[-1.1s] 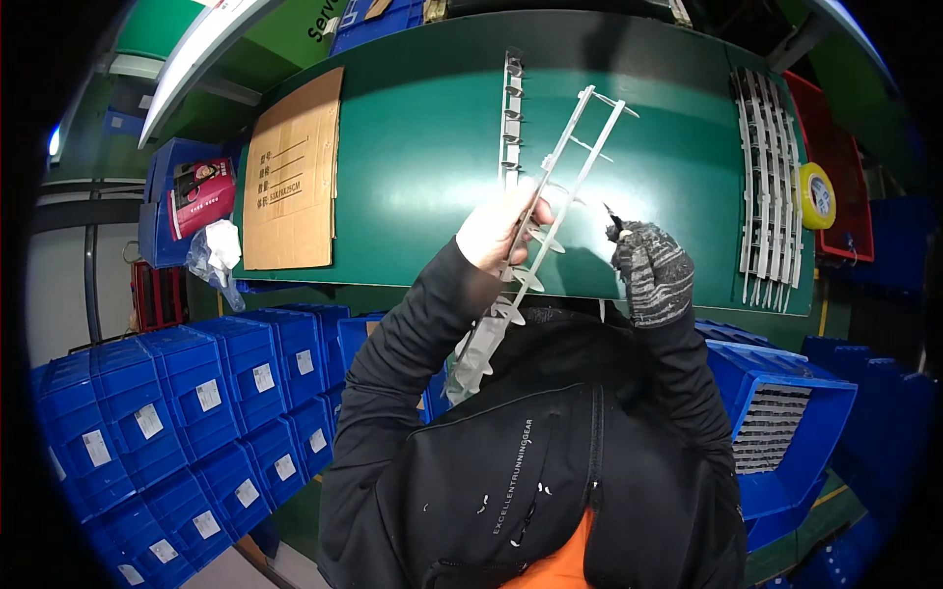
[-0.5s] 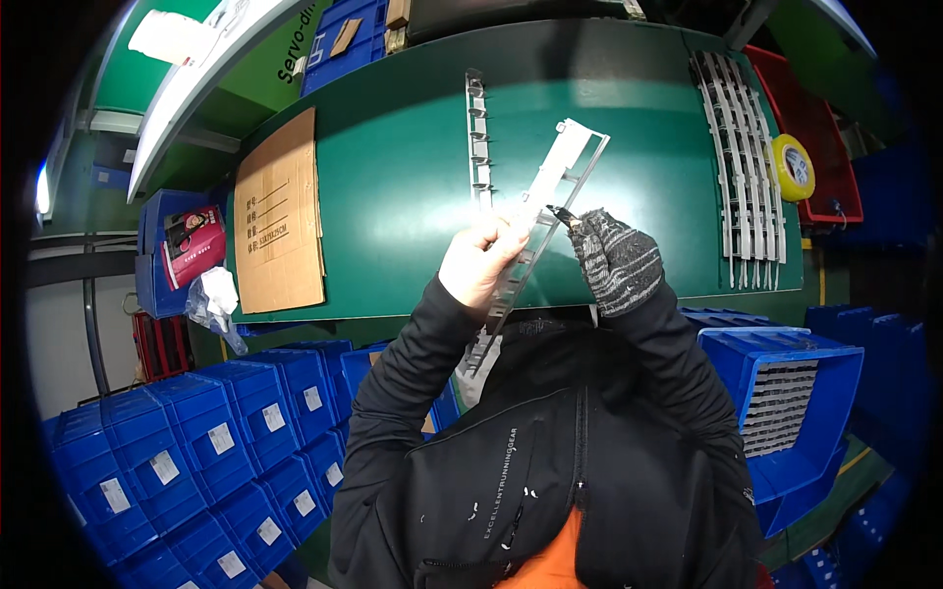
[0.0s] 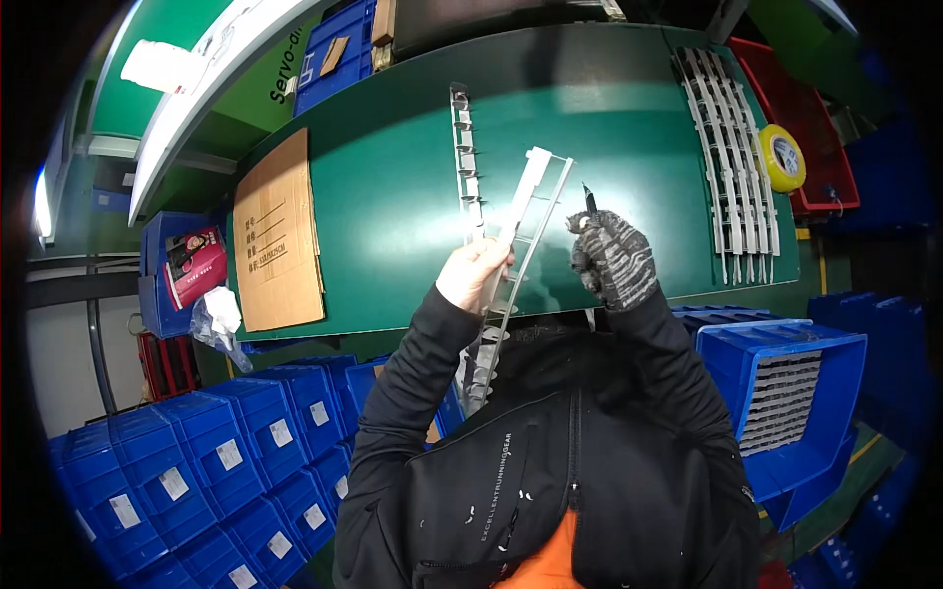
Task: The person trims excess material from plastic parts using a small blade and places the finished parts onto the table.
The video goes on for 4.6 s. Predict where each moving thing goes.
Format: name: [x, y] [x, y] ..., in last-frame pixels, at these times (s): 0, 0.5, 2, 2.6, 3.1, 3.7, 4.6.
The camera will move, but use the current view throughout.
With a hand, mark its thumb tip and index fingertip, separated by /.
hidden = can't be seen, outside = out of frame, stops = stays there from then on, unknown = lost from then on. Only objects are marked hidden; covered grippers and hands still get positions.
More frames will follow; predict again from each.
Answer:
long gray ribbed plastic part: [507, 265] [607, 205] [567, 172] [550, 167] [562, 194] [566, 196] [441, 289]
long gray ribbed plastic part: [471, 199] [471, 199] [471, 199] [471, 199] [471, 199] [471, 199] [334, 224]
small black trimming blade: [591, 206] [716, 139] [556, 260] [541, 253] [571, 227] hidden hidden
left hand: [506, 247]/[510, 259] [470, 303]/[488, 294] [496, 245]/[499, 279] [504, 257]/[517, 268] [541, 270]/[534, 268] [508, 268]/[494, 246] [379, 303]/[375, 297]
right hand: [586, 226]/[573, 234] [723, 141]/[711, 131] [576, 266]/[571, 276] [559, 267]/[562, 273] [554, 247]/[566, 226] [565, 262]/[577, 241] [504, 291]/[500, 278]

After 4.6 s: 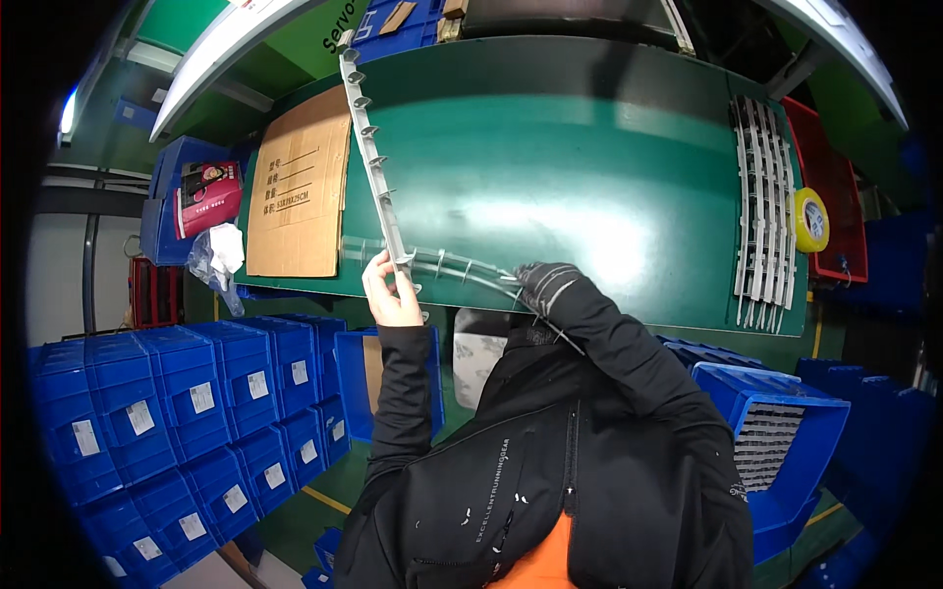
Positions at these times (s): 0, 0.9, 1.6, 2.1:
long gray ribbed plastic part: [464, 271] [606, 218] [624, 210] [586, 194]
long gray ribbed plastic part: [377, 180] [579, 216] [578, 208] [577, 185]
small black trimming blade: hidden [635, 242] [658, 230] [606, 239]
left hand: [402, 272]/[398, 264] [556, 248]/[560, 243] [562, 253]/[561, 245] [567, 241]/[561, 235]
right hand: [527, 287]/[524, 273] [611, 260]/[607, 256] [632, 251]/[637, 241] [593, 260]/[609, 235]

